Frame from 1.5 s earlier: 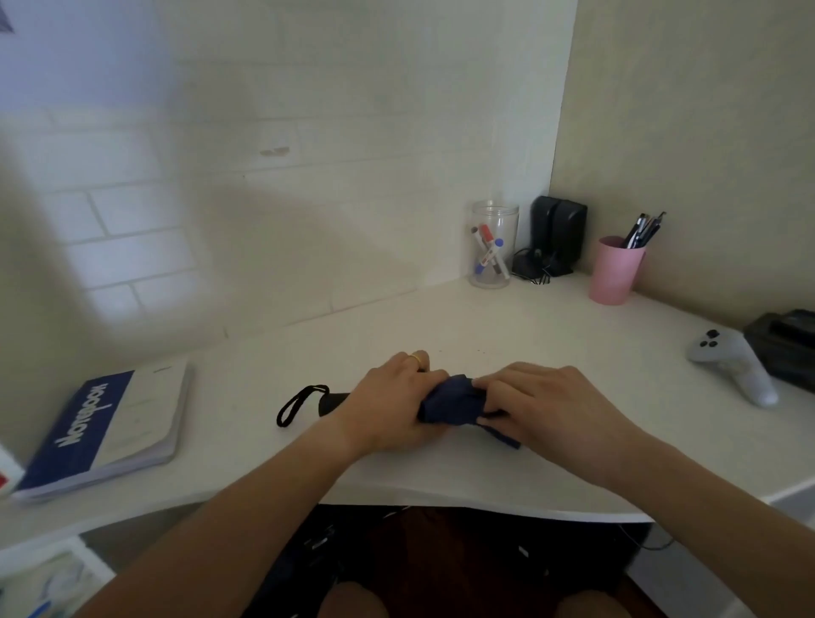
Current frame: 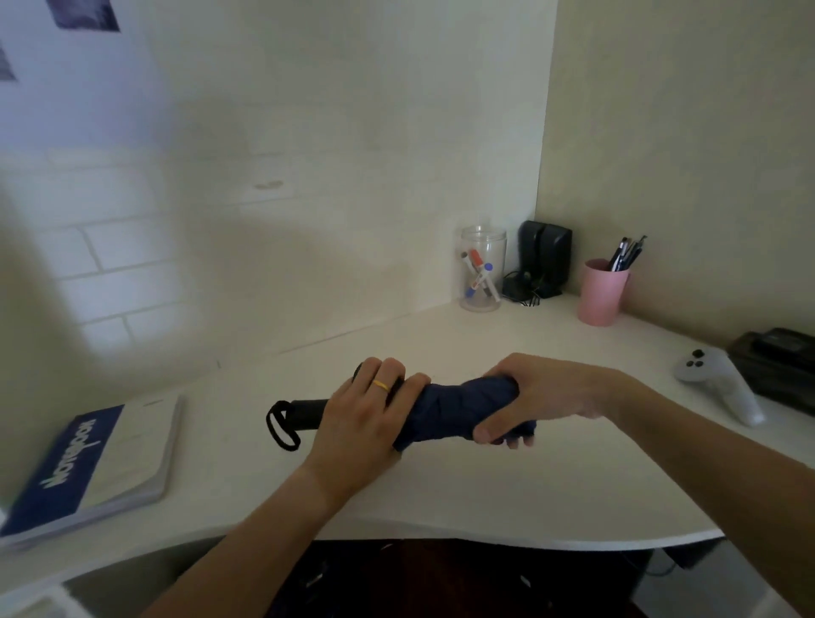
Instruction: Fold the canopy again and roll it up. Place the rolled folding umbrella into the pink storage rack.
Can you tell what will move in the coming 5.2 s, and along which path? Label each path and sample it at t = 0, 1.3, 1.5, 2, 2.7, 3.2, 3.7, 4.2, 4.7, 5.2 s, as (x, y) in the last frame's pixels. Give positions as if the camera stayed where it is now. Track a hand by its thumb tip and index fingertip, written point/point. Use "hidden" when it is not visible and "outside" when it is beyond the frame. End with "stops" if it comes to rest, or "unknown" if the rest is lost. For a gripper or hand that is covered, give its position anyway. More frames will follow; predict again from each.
navy folding umbrella: (418, 412) (398, 371) (400, 333) (418, 350) (411, 308) (393, 290) (378, 279) (379, 287) (427, 294) (466, 329)
left hand: (404, 424)/(413, 381) (443, 385)/(431, 386) (434, 308)/(433, 317) (380, 225)/(372, 248) (434, 272)/(426, 287) (429, 273)/(410, 285) (428, 255)/(413, 280) (435, 266)/(406, 297) (476, 331)/(453, 332) (507, 363)/(484, 374)
right hand: (477, 435)/(471, 418) (469, 332)/(502, 256) (410, 412)/(420, 347) (407, 412)/(447, 411) (403, 373)/(424, 376) (410, 380)/(438, 394) (409, 360)/(425, 380) (415, 345)/(411, 384) (373, 260)/(392, 263) (438, 217)/(460, 232)

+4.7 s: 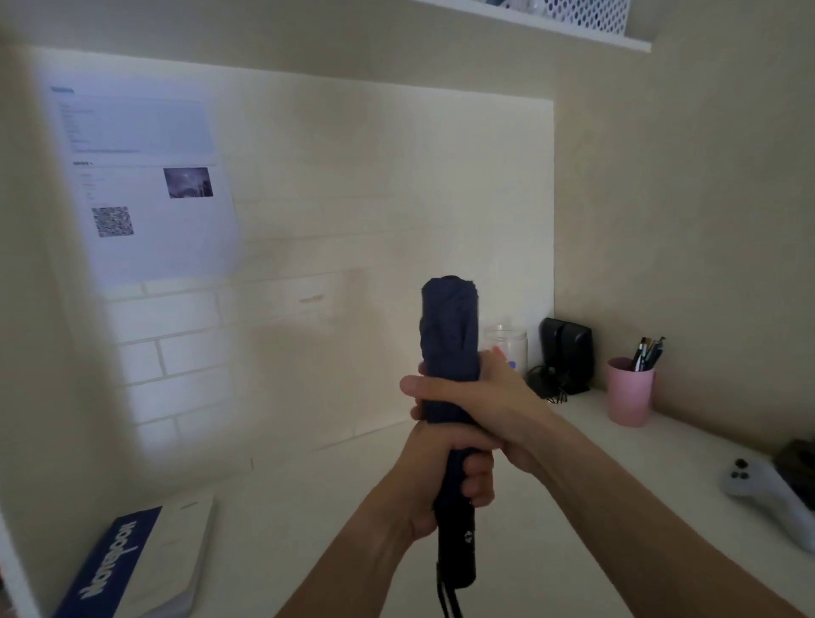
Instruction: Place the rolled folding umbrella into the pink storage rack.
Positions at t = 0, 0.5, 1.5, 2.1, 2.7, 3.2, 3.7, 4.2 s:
navy folding umbrella: (451, 414) (488, 446) (521, 411) (571, 440) outside outside outside outside
left hand: (498, 449)/(476, 451) (531, 481)/(509, 493) (509, 364)/(488, 379) (482, 419)/(477, 399) outside outside outside outside
right hand: (403, 387)/(419, 383) (459, 342)/(478, 355) (508, 391)/(540, 341) (693, 448)/(679, 426) unknown

